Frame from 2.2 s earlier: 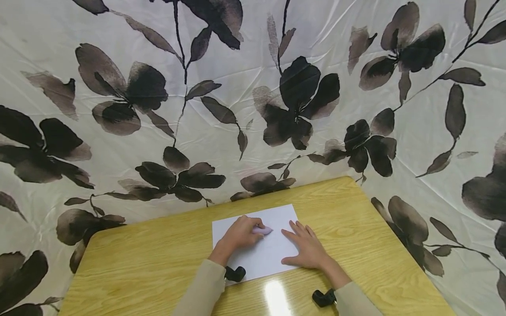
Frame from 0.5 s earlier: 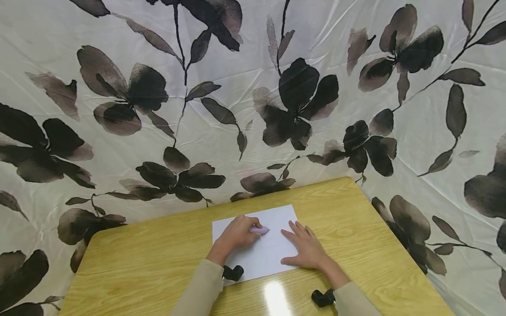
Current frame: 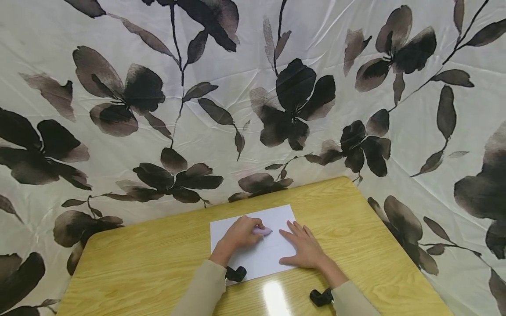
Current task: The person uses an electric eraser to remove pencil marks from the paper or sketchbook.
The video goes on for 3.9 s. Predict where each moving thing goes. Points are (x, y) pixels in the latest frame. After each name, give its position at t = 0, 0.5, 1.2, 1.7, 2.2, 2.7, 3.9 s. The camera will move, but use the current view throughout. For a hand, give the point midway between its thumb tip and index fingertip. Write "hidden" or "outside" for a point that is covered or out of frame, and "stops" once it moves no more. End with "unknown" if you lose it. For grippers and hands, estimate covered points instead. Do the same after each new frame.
lilac electric eraser: (263, 231) (256, 230) (223, 250) (215, 259) (223, 251) (230, 243) (237, 240)
left hand: (254, 231) (248, 231) (220, 251) (212, 260) (218, 252) (225, 244) (231, 241)

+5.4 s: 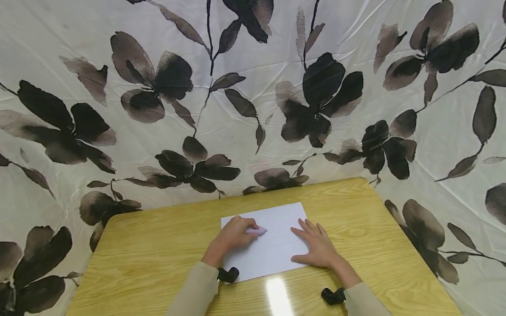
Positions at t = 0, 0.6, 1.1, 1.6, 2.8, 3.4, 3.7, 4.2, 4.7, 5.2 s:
lilac electric eraser: (256, 231) (255, 230) (258, 229) (249, 232) (239, 245) stops
left hand: (249, 231) (250, 230) (254, 231) (244, 233) (235, 246) stops

